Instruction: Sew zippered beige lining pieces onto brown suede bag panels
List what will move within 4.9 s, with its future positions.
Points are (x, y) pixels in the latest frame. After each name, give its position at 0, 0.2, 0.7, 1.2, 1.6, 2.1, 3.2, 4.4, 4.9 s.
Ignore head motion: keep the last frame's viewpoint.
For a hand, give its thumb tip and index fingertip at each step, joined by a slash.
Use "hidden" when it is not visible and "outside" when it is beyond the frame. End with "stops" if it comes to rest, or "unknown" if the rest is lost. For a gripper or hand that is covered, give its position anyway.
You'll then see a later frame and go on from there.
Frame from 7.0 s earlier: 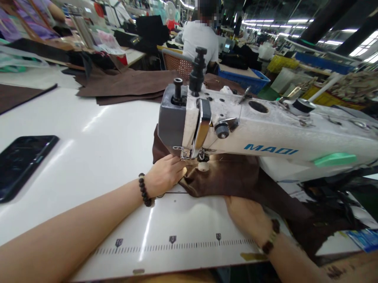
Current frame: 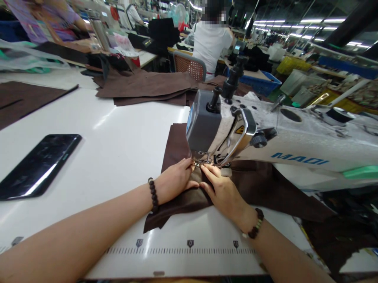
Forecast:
brown suede panel with zippered beige lining: (236, 182) (236, 182) (235, 181) (236, 185) (236, 183) (220, 222) (202, 223) (220, 262) (221, 255)
left hand: (200, 185)/(196, 169) (199, 184)/(196, 170) (199, 182)/(194, 171) (198, 185)/(193, 170) (197, 182)/(194, 169) (194, 188)/(194, 176) (186, 199)/(195, 175) (174, 281)/(197, 265) outside
right hand: (204, 182)/(200, 167) (203, 181)/(200, 166) (202, 180)/(201, 166) (202, 180)/(200, 167) (202, 181)/(202, 166) (211, 184)/(202, 172) (196, 189)/(199, 171) (208, 200)/(196, 201) (227, 271)/(212, 242)

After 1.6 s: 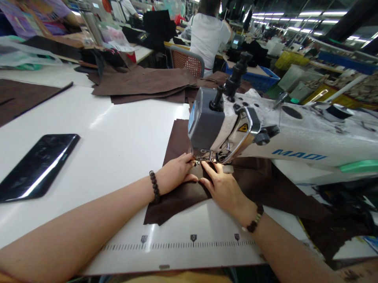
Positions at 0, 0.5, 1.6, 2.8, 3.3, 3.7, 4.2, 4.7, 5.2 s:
brown suede panel with zippered beige lining: (236, 179) (222, 217) (205, 218) (223, 254) (225, 248) outside outside (249, 249) (228, 227)
left hand: (198, 180)/(195, 167) (196, 185)/(195, 173) (188, 196)/(196, 172) (179, 274)/(201, 257) outside (272, 276)/(254, 261) (230, 268)/(232, 239) outside/(201, 270) outside/(194, 276)
right hand: (203, 178)/(203, 163) (212, 181)/(203, 169) (197, 186)/(200, 168) (210, 197)/(198, 197) (230, 262)/(215, 236) unknown

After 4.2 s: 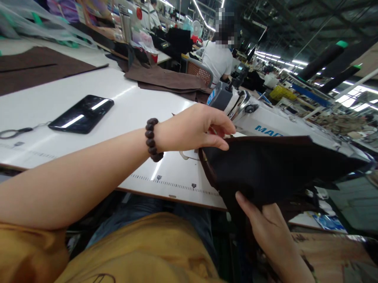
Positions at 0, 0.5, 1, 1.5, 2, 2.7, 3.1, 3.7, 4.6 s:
brown suede panel with zippered beige lining: (248, 169) (233, 172) (221, 167) (208, 178) (208, 187) (211, 196) (210, 198) (200, 199) (200, 185)
left hand: (226, 147)/(229, 138) (205, 187)/(201, 188) (202, 195)/(193, 198) unknown
right hand: (236, 194)/(236, 172) (229, 198)/(225, 180) (222, 206)/(214, 190) (216, 212)/(197, 197) (225, 210)/(210, 194) (241, 170)/(237, 166) (239, 168)/(237, 169) (207, 171)/(206, 157) (204, 176)/(200, 163)

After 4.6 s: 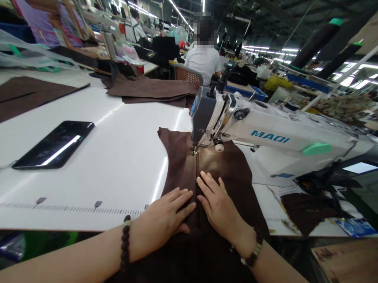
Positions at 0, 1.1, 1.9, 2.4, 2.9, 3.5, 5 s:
brown suede panel with zippered beige lining: (198, 208) (201, 199) (199, 192) (196, 188) (197, 185) (199, 184) (197, 166)
left hand: (190, 230)/(196, 204) (193, 219)/(196, 198) (191, 193)/(195, 178) (192, 179)/(195, 168) (190, 198)/(197, 182) (192, 198)/(197, 183) (194, 177)/(197, 163)
right hand: (201, 195)/(195, 179) (203, 187)/(197, 173) (200, 168)/(198, 157) (199, 158)/(197, 152) (202, 177)/(198, 163) (202, 177)/(198, 162) (201, 158)/(198, 156)

